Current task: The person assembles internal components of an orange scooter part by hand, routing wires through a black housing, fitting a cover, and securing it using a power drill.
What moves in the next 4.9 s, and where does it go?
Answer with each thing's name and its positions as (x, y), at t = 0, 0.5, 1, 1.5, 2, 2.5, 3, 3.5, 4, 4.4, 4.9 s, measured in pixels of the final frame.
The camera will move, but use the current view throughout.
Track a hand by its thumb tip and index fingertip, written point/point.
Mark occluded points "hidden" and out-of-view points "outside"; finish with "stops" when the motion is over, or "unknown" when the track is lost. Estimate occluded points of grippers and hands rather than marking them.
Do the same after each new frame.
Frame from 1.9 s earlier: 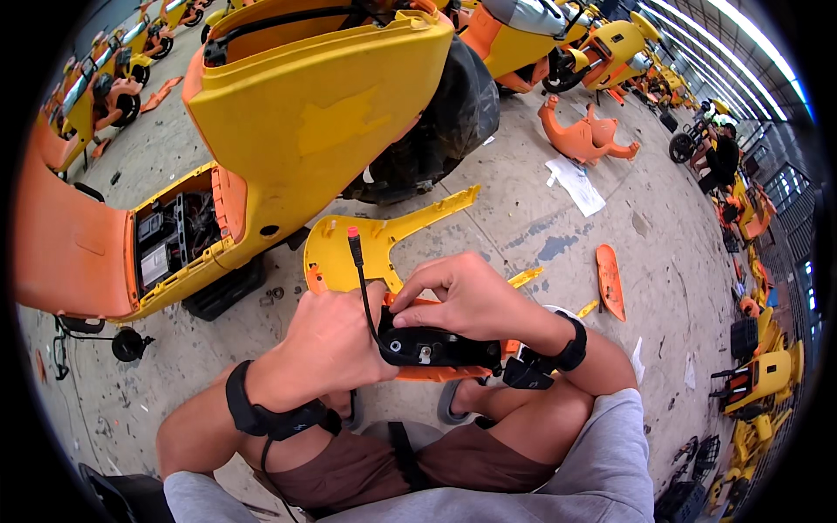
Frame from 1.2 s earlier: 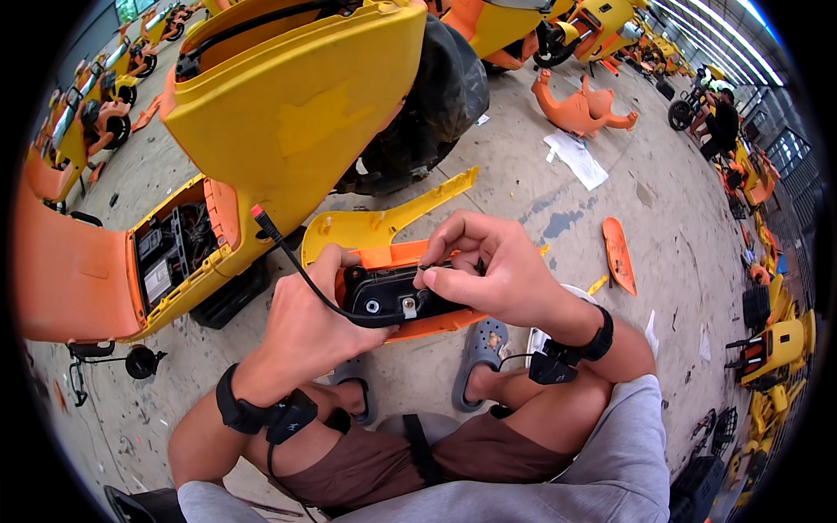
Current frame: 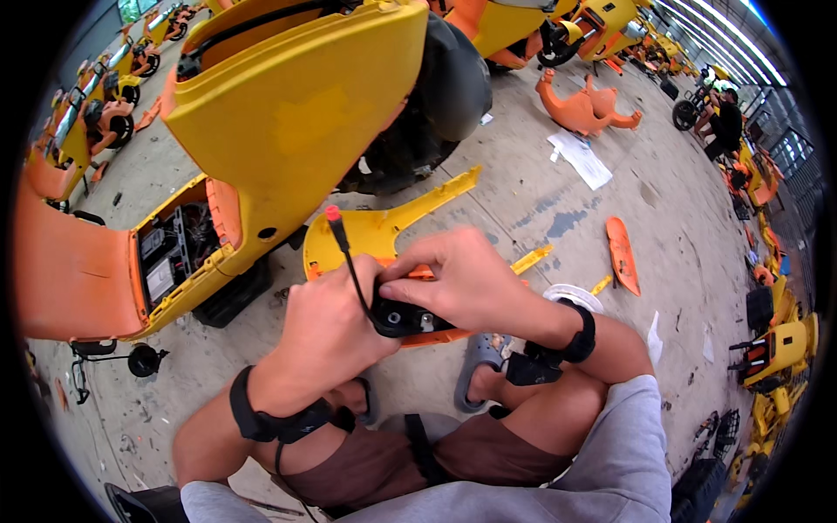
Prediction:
orange scooter part with black housing and cable: (411, 314) (421, 308) (416, 318) (405, 314) (388, 291) (357, 286) (366, 303) (365, 314) (366, 308) (366, 313) (379, 331)
left hand: (396, 322)/(379, 281) (399, 316)/(375, 284) (395, 327)/(373, 284) (397, 329)/(364, 276) (375, 325)/(346, 236) (380, 366)/(337, 203) (379, 365)/(355, 230) (379, 374)/(357, 231) (379, 356)/(350, 230) (395, 370)/(357, 238) (402, 389)/(373, 248)
right hand: (392, 290)/(393, 274) (391, 283)/(396, 273) (393, 292)/(395, 282) (378, 297)/(386, 278) (406, 317)/(405, 273) (397, 324)/(393, 251) (421, 252)/(405, 232) (413, 292)/(406, 270) (393, 271)/(394, 266) (396, 271)/(394, 264) (418, 297)/(417, 283)

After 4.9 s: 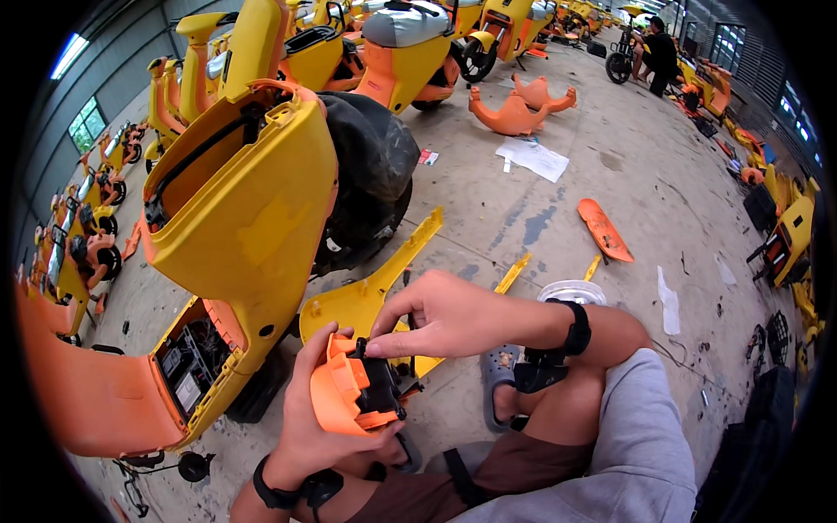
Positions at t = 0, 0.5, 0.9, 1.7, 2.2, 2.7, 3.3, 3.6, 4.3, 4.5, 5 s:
orange scooter part with black housing and cable: (357, 387) (350, 378) (348, 376) (347, 369) (351, 372) (345, 371) (349, 372) (347, 372) (347, 373) (347, 370) (353, 363)
left hand: (397, 428)/(333, 324) (389, 421)/(328, 323) (385, 411)/(319, 322) (377, 401)/(319, 321) (380, 407)/(328, 324) (375, 407)/(321, 324) (378, 411)/(333, 327) (378, 412)/(329, 329) (370, 412)/(326, 330) (366, 409)/(324, 329) (381, 403)/(335, 320)
right hand: (372, 353)/(377, 340) (356, 336)/(367, 340) (358, 344)/(366, 339) (358, 338)/(361, 340) (360, 332)/(365, 343) (356, 343)/(360, 344) (353, 337)/(362, 345) (361, 341)/(368, 349) (362, 347)/(363, 346) (360, 342)/(364, 343) (373, 326)/(371, 330)

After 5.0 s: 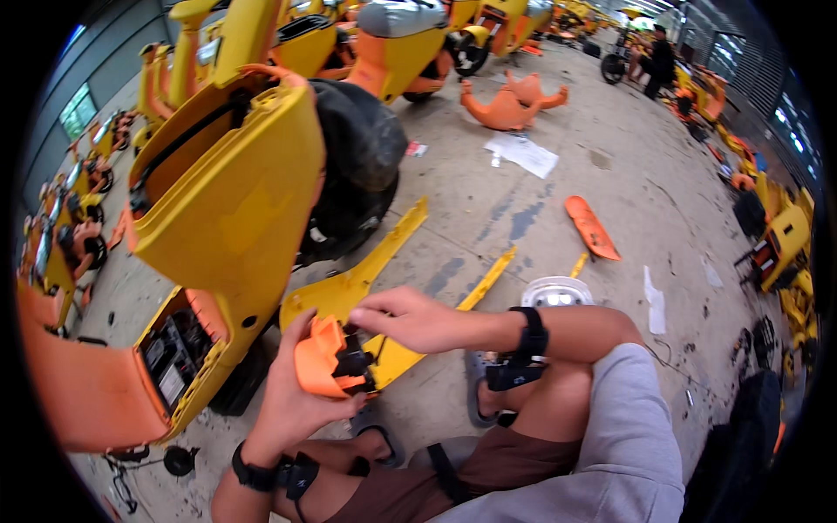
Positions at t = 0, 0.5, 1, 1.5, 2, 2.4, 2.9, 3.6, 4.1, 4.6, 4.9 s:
orange scooter part with black housing and cable: (332, 360) (337, 376) (354, 395) (357, 397) (355, 398) (355, 395) (349, 377) (305, 356) (321, 352) (322, 354) (301, 365)
left hand: (361, 400)/(313, 316) (345, 414)/(307, 319) (335, 418)/(316, 326) (326, 416)/(317, 326) (318, 416)/(316, 330) (303, 390)/(310, 324) (277, 324)/(319, 313) (232, 305)/(275, 285) (252, 307)/(285, 300) (249, 308)/(279, 298) (237, 306)/(266, 289)
right hand: (352, 321)/(350, 325) (358, 335)/(348, 324) (369, 341)/(345, 340) (361, 342)/(346, 338) (360, 349)/(336, 348) (349, 339)/(337, 331) (352, 314)/(340, 299) (376, 250)/(361, 253) (385, 398)/(359, 391) (372, 387)/(371, 375) (415, 254)/(404, 256)

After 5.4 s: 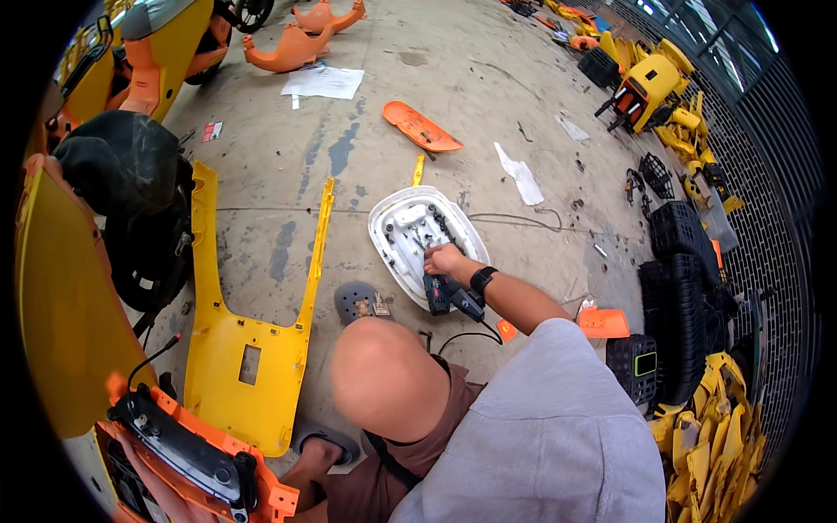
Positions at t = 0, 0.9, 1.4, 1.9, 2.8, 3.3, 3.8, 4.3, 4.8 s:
orange scooter part with black housing and cable: (190, 451) (182, 445) (174, 414) (156, 442) (151, 464) (150, 470) (153, 473) (152, 480) (151, 480)
blue cordless power drill: (435, 281) (438, 275) (385, 131) (231, 337) (242, 360) (235, 365) (249, 350) (244, 369) (246, 376)
left hand: (118, 434)/(145, 398) (113, 426)/(120, 388) (95, 414)/(115, 361) (109, 447)/(115, 394) (148, 489)/(107, 423) (148, 497)/(106, 440) (161, 500)/(113, 448) (169, 506)/(109, 461) (170, 506)/(109, 458)
right hand: (429, 258)/(421, 250) (450, 293)/(452, 272) (378, 183)/(370, 168) (241, 389)/(199, 369) (276, 417)/(219, 359) (286, 440)/(226, 372) (271, 410)/(237, 365) (327, 458)/(237, 375) (354, 475)/(240, 371)

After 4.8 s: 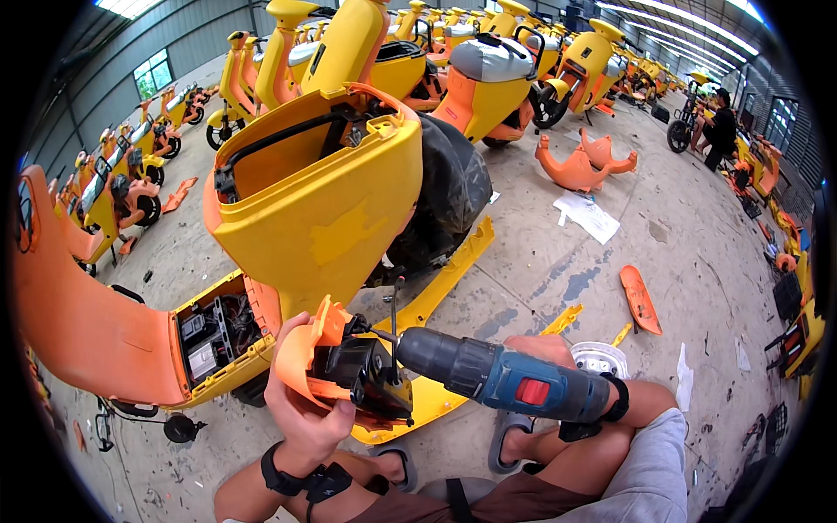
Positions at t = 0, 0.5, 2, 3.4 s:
orange scooter part with black housing and cable: (343, 369) (341, 370) (315, 353) (310, 309)
blue cordless power drill: (513, 377) (512, 379) (547, 371) (493, 318)
left hand: (352, 395)/(301, 320) (353, 398)/(306, 322) (256, 328)/(273, 298) (297, 348)/(327, 291)
right hand: (533, 466)/(498, 372) (523, 464)/(498, 364) (509, 409)/(510, 355) (474, 359)/(453, 327)

